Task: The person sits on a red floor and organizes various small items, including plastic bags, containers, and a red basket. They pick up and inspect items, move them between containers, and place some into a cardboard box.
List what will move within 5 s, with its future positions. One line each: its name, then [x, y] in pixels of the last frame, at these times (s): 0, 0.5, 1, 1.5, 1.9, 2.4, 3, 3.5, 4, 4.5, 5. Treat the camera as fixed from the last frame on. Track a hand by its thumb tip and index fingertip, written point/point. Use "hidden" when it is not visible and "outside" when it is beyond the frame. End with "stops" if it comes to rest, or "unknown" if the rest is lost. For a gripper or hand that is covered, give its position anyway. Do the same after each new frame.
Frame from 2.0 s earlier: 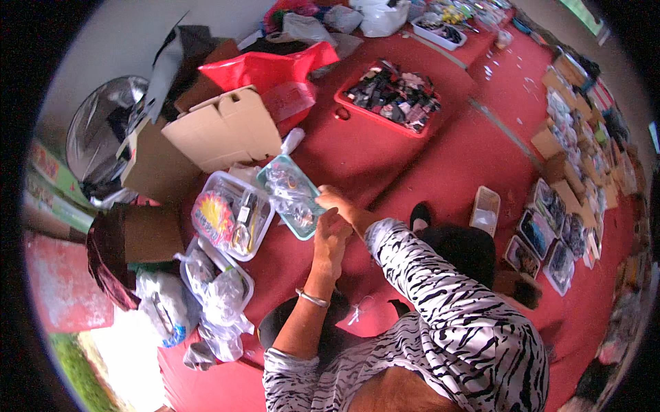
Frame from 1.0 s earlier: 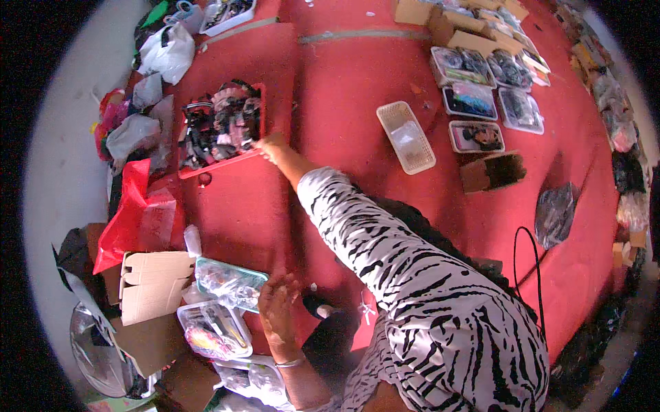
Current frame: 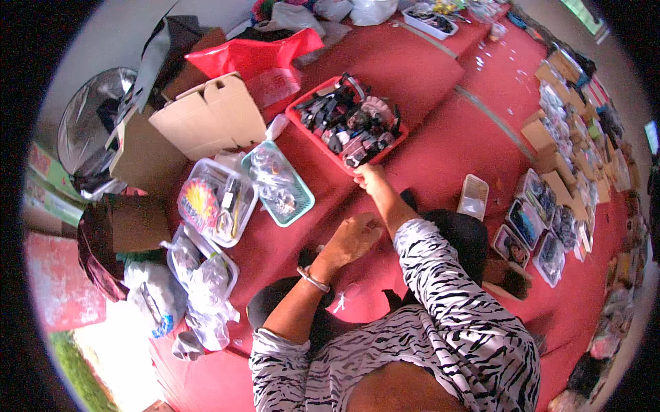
red plastic basket of headbands: [348, 123] [330, 149] [327, 143] stops
teal basket with plastic packets: [277, 182] [277, 182] [277, 182] [292, 202] [295, 223] [367, 86] [372, 86] stops
white tray with starburst sign: [217, 201] [217, 201] [217, 201] [217, 201] [217, 201] [217, 201] [217, 201] [217, 201] [218, 201] [234, 209] [261, 217]
left hand: [379, 230]/[380, 225] [392, 248]/[392, 239] [380, 266]/[378, 263] [378, 283]/[381, 282] [368, 307]/[369, 304] [371, 303]/[370, 302] [376, 304]/[373, 300] [389, 288]/[389, 280] [389, 287]/[391, 273] [392, 284]/[388, 273] [371, 302]/[370, 296]
right hand: [352, 169]/[354, 168] [346, 199]/[346, 200] [318, 200]/[317, 205] [332, 219]/[330, 215] [344, 224]/[341, 222] [428, 104]/[423, 101] [418, 99]/[415, 101] [328, 102]/[325, 109] [254, 205]/[257, 206] [279, 206]/[280, 206] [300, 228]/[298, 231]

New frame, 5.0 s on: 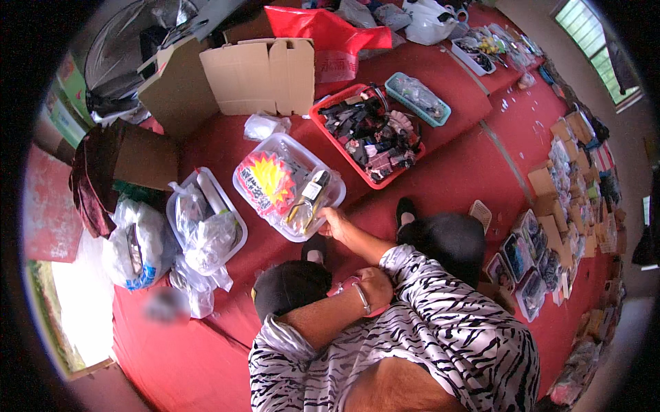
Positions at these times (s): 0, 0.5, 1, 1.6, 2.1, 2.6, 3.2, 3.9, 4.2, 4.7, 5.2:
red plastic basket of headbands: [368, 134] [368, 134] [368, 134] [368, 134] [368, 134] [368, 134] [368, 134] [373, 137] [358, 154] [342, 160] [342, 160]
teal basket with plastic packets: [418, 99] [418, 99] [418, 99] [418, 99] [418, 99] [418, 99] [418, 99] [418, 99] [418, 99] [437, 96] [417, 102]
white tray with starburst sign: [289, 185] [290, 190] [373, 115] [488, 130] [475, 102] [463, 97] [448, 88] stops
left hand: [379, 294]/[378, 289] [383, 285]/[381, 281] [370, 281]/[367, 278] [361, 279]/[358, 274] [358, 267]/[366, 251] [365, 264]/[369, 252] [371, 272]/[369, 268] [386, 264]/[383, 256] [376, 272]/[373, 264] [377, 276]/[375, 267] [379, 274]/[379, 262]
right hand: [318, 210]/[314, 213] [317, 204]/[319, 209] [396, 148]/[393, 143] [485, 155]/[482, 154] [476, 127]/[476, 127] [464, 122]/[468, 120] [434, 136]/[427, 143] [410, 156]/[404, 159] [384, 180]/[378, 184] [402, 115]/[403, 116] [325, 150]/[306, 139]

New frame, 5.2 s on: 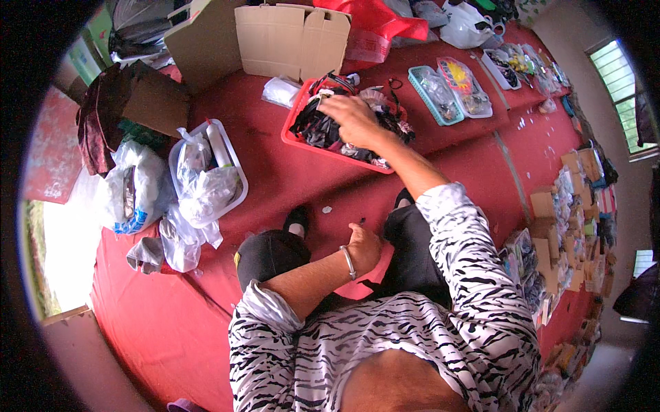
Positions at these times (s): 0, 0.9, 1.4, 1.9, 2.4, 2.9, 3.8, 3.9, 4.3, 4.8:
bunch of black, beige and maroon headbands: hidden [340, 114] [358, 101] [352, 125] [327, 113] [329, 107] [342, 95] [335, 96] [251, 116] [254, 108]
left hand: [371, 255]/[372, 244] [354, 221]/[351, 217] [355, 153]/[339, 127] [312, 116]/[328, 122] [304, 97]/[328, 101] [304, 93]/[330, 86] [320, 109]/[321, 106] [305, 109]/[304, 101] [235, 108]/[236, 107] [243, 106]/[239, 104]
right hand: [339, 122]/[323, 108] [390, 80]/[391, 92] [398, 63]/[388, 75] [399, 77]/[396, 87] [344, 109]/[337, 113] [341, 105]/[344, 109] [398, 72]/[382, 80] [382, 86]/[372, 93] [362, 113]/[362, 106] [314, 129]/[316, 126]

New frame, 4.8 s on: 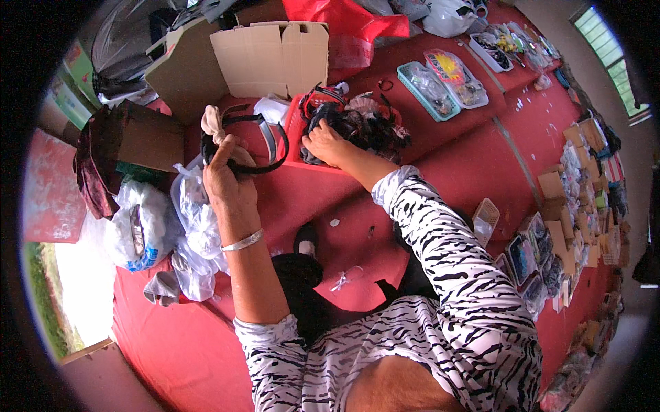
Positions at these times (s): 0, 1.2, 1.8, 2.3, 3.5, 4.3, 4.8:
bunch of black, beige and maroon headbands: [240, 139] [320, 143] [295, 136] [311, 134] [330, 126] [292, 123] [286, 129]
bunch of dark patterned headbands: hidden [358, 108] [336, 141] [384, 123] [449, 123] [429, 99] [389, 109]
left hand: [229, 139]/[225, 137] [283, 134]/[308, 120] [313, 146]/[310, 128] [336, 154]/[317, 116] [362, 179]/[362, 158] [312, 147]/[288, 104] [282, 173]/[280, 126]
right hand: [310, 144]/[311, 141] [364, 159]/[362, 123] [376, 187]/[361, 100] [376, 124]/[375, 111] [397, 121]/[383, 99] [404, 95]/[410, 87] [370, 130]/[367, 111]

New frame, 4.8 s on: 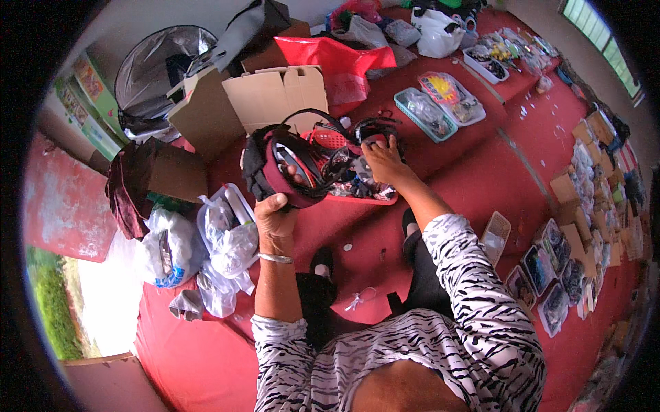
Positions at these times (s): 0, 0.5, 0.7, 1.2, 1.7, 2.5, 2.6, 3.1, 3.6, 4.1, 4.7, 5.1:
bunch of black, beige and maroon headbands: [284, 165] [305, 161] [289, 167] [302, 162] [324, 160] [324, 175] [323, 173] [319, 174] [300, 168] [324, 159] [331, 170] [326, 165]
gray checkered headband: hidden [339, 141] [355, 143] [378, 160] [366, 170] [369, 175] [373, 177] [380, 154] [397, 141] [363, 144] hidden hidden
left hand: [281, 199]/[280, 163] [330, 199]/[314, 160] [310, 187]/[304, 155] [334, 203]/[331, 177] [350, 209]/[346, 189] [325, 184]/[322, 165] [328, 185]/[324, 171] [312, 185]/[309, 177] [282, 182]/[283, 167] [350, 193]/[341, 181] [360, 194]/[348, 189] [357, 202]/[348, 187]
right hand: [370, 159]/[366, 142] [334, 140]/[336, 157] [365, 116]/[354, 128] [363, 121]/[356, 134] [343, 173]/[342, 161] [341, 171]/[350, 173] [342, 166]/[351, 168] [367, 164]/[376, 164] [377, 133]/[384, 136] [346, 151]/[350, 153] [338, 161]/[336, 158] [332, 169]/[326, 158]

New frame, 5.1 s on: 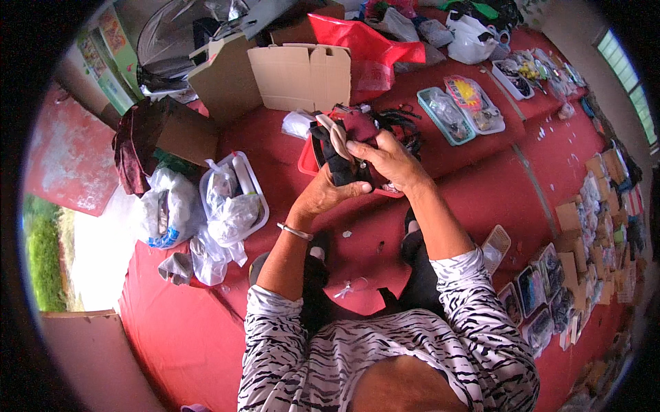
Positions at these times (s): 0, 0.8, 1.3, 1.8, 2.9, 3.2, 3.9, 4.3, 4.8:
bunch of black, beige and maroon headbands: [343, 144] [343, 156] [349, 176] [344, 166] [322, 159] [327, 162] [311, 154] [306, 151] [319, 146]
gray checkered headband: hidden hidden hidden [364, 140] [394, 157] [368, 162] [365, 94] [324, 132] [341, 128]
left hand: [369, 187]/[361, 171] [342, 191]/[366, 173] [347, 191]/[364, 169] [341, 180]/[353, 158] [346, 176]/[342, 165] [361, 178]/[355, 167] [348, 160]/[345, 157] [310, 157]/[312, 141] [332, 163]/[329, 142]
right hand: [350, 149]/[345, 137] [358, 164]/[348, 132] [344, 154]/[335, 136] [356, 149]/[362, 141] [382, 117]/[377, 129] [352, 137]/[356, 142] [396, 110]/[397, 105] [350, 140]/[350, 137] [342, 150]/[355, 128]

